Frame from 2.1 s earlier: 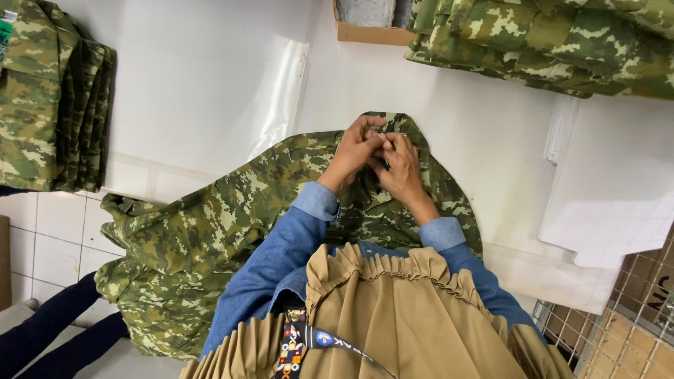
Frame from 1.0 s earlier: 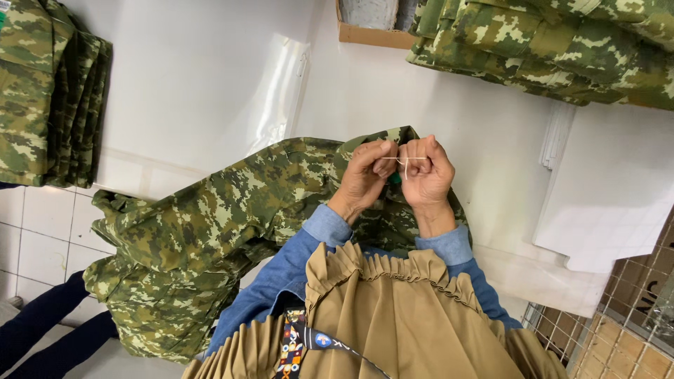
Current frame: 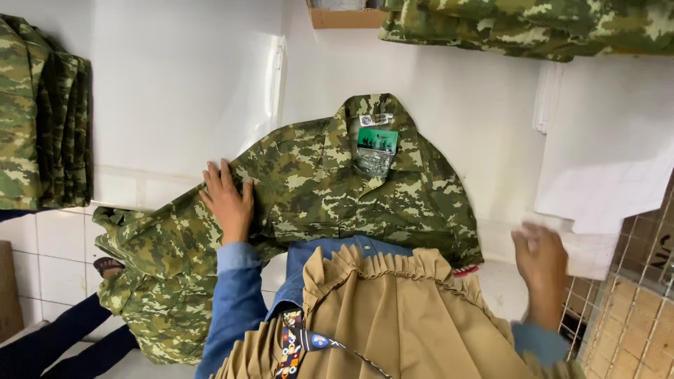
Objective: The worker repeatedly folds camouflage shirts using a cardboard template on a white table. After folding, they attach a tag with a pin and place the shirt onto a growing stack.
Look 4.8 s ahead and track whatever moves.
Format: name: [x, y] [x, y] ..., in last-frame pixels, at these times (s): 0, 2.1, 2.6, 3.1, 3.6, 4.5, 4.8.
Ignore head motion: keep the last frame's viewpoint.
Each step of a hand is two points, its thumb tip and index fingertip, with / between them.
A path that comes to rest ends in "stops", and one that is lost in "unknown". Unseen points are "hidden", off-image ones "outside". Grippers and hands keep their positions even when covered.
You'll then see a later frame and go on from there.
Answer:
camouflage shirt: [353, 205] [440, 181] [367, 151] [367, 151] [367, 135] [362, 138] [362, 138]
right hand: [508, 239]/[518, 232] [406, 371]/[412, 353] [372, 179]/[394, 156] [432, 156]/[457, 136] [436, 155]/[467, 136] [472, 155]/[496, 140] [561, 142]/[598, 133]

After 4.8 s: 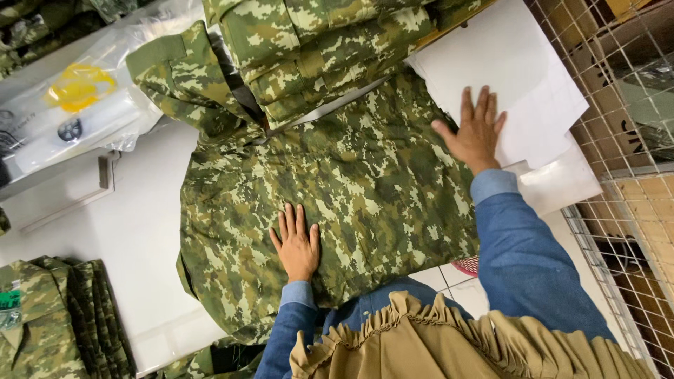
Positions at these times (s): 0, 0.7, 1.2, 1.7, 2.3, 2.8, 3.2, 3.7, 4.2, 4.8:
camouflage shirt: [332, 195] [332, 195] [332, 195] [332, 195] [332, 195] [341, 151] [346, 148] [328, 156] [314, 170] [294, 197]
white cardboard template: [505, 84] [512, 76] [429, 155] [370, 191] [263, 241] [251, 234] [245, 235] [233, 238] [225, 242] [231, 255]
left hand: [315, 230]/[301, 211] [318, 229]/[302, 210] [437, 251]/[406, 208] [355, 250]/[351, 231] [208, 321]/[219, 308] [190, 315]/[171, 308] [189, 302]/[177, 290] [178, 308]/[169, 295] [176, 307]/[161, 294] [227, 274]/[205, 260]
right hand: [450, 114]/[475, 93] [464, 111]/[467, 103] [391, 187]/[397, 186] [352, 172]/[351, 159] [312, 207]/[314, 196] [276, 212]/[279, 202] [272, 209]/[274, 200] [266, 211]/[265, 203] [264, 221]/[261, 212] [296, 245]/[305, 236]

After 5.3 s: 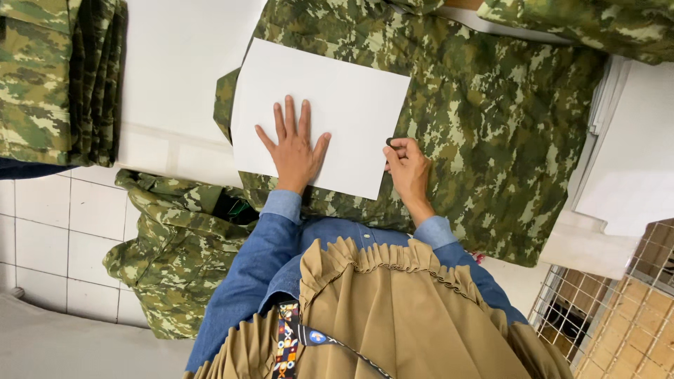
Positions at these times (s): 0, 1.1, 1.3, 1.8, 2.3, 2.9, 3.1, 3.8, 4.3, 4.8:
camouflage shirt: [421, 121] [421, 121] [421, 121] [421, 121] [421, 121] [421, 121] [421, 121] [407, 146] [401, 148] [409, 152]
white cardboard template: [318, 118] [256, 125] stops
left hand: [330, 136]/[307, 106] [326, 132]/[307, 99] [320, 126]/[301, 93] [317, 124]/[297, 91] [320, 120]/[299, 87] [323, 120]/[305, 89] [322, 119]/[304, 89] [288, 119]/[292, 119] [290, 117]/[291, 128] [383, 113]/[374, 81]
right hand: [389, 153]/[391, 152] [384, 164]/[386, 146] [364, 170]/[382, 141] [378, 173]/[389, 141] [381, 169]/[388, 148] [393, 106]/[396, 96] outside [353, 212]/[363, 215] [302, 121]/[299, 77] [328, 197]/[329, 182]

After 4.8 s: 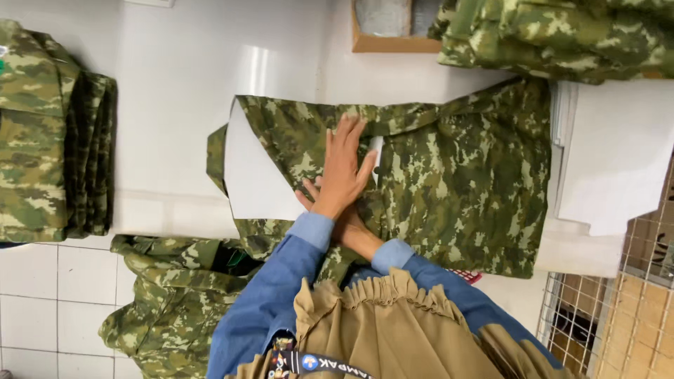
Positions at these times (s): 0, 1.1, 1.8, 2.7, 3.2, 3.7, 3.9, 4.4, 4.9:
left hand: [366, 155]/[353, 129] [351, 152]/[355, 157] [340, 167]/[340, 167] [323, 215]/[293, 171] [323, 223]/[295, 174] [332, 221]/[322, 206] [332, 222]/[324, 221] [320, 210]/[312, 220] [319, 207]/[312, 221]
right hand: [324, 237]/[323, 222] [506, 176]/[511, 159] [379, 142]/[385, 110] [360, 285]/[338, 241] [468, 199]/[471, 190] [430, 159]/[449, 149] [458, 167]/[469, 168] [432, 165]/[443, 141] [339, 139]/[329, 114]

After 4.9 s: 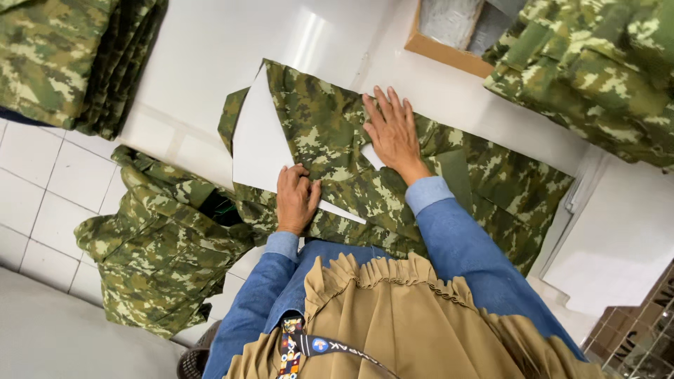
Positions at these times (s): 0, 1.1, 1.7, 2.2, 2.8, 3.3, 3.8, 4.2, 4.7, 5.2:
camouflage shirt: [390, 184] [404, 192] [386, 201] [383, 192] [407, 176] [411, 162] [403, 182] [399, 188] [398, 187] [399, 182]
left hand: [321, 185]/[310, 196] [316, 184]/[307, 192] [307, 198]/[299, 193] [293, 183]/[294, 177] [302, 173]/[296, 168] [298, 169]/[292, 166] [337, 234]/[330, 196] [309, 135]/[281, 108] [358, 211]/[366, 192] [357, 201]/[356, 199]
right hand: [364, 127]/[363, 99] [360, 267]/[357, 264] [297, 267]/[300, 263] [397, 165]/[361, 172] [406, 183]/[415, 161] [353, 194]/[366, 194] [340, 201]/[354, 199] [342, 205]/[356, 202] [355, 211]/[363, 203] [522, 313]/[518, 301]

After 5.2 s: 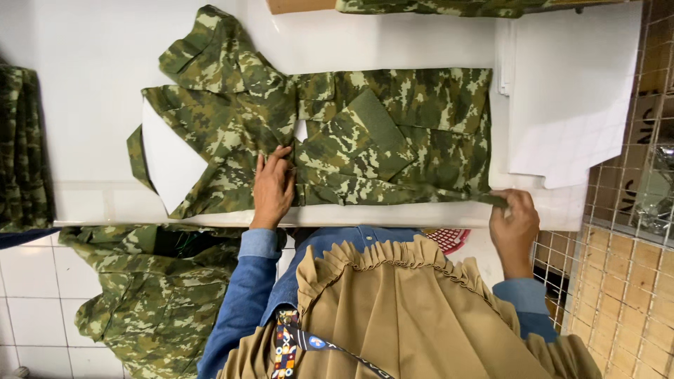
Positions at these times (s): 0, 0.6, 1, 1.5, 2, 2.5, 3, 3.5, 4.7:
camouflage shirt: [326, 142] [325, 136] [322, 132] [322, 132] [320, 139] [320, 139] [298, 151] [290, 142] [301, 140]
left hand: [296, 178]/[294, 177] [281, 174]/[279, 173] [281, 172]/[278, 172] [281, 173]/[277, 168] [280, 168]/[275, 163] [284, 191]/[275, 182] [213, 199]/[198, 193] [199, 184]/[195, 192] [205, 179]/[197, 187]
right hand: [499, 211]/[490, 201] [486, 140]/[487, 146] [472, 122]/[479, 131] [446, 117]/[463, 102] [433, 140]/[451, 110] [412, 152]/[436, 127] [270, 79]/[270, 62] [422, 74]/[456, 54] [207, 167]/[217, 158]

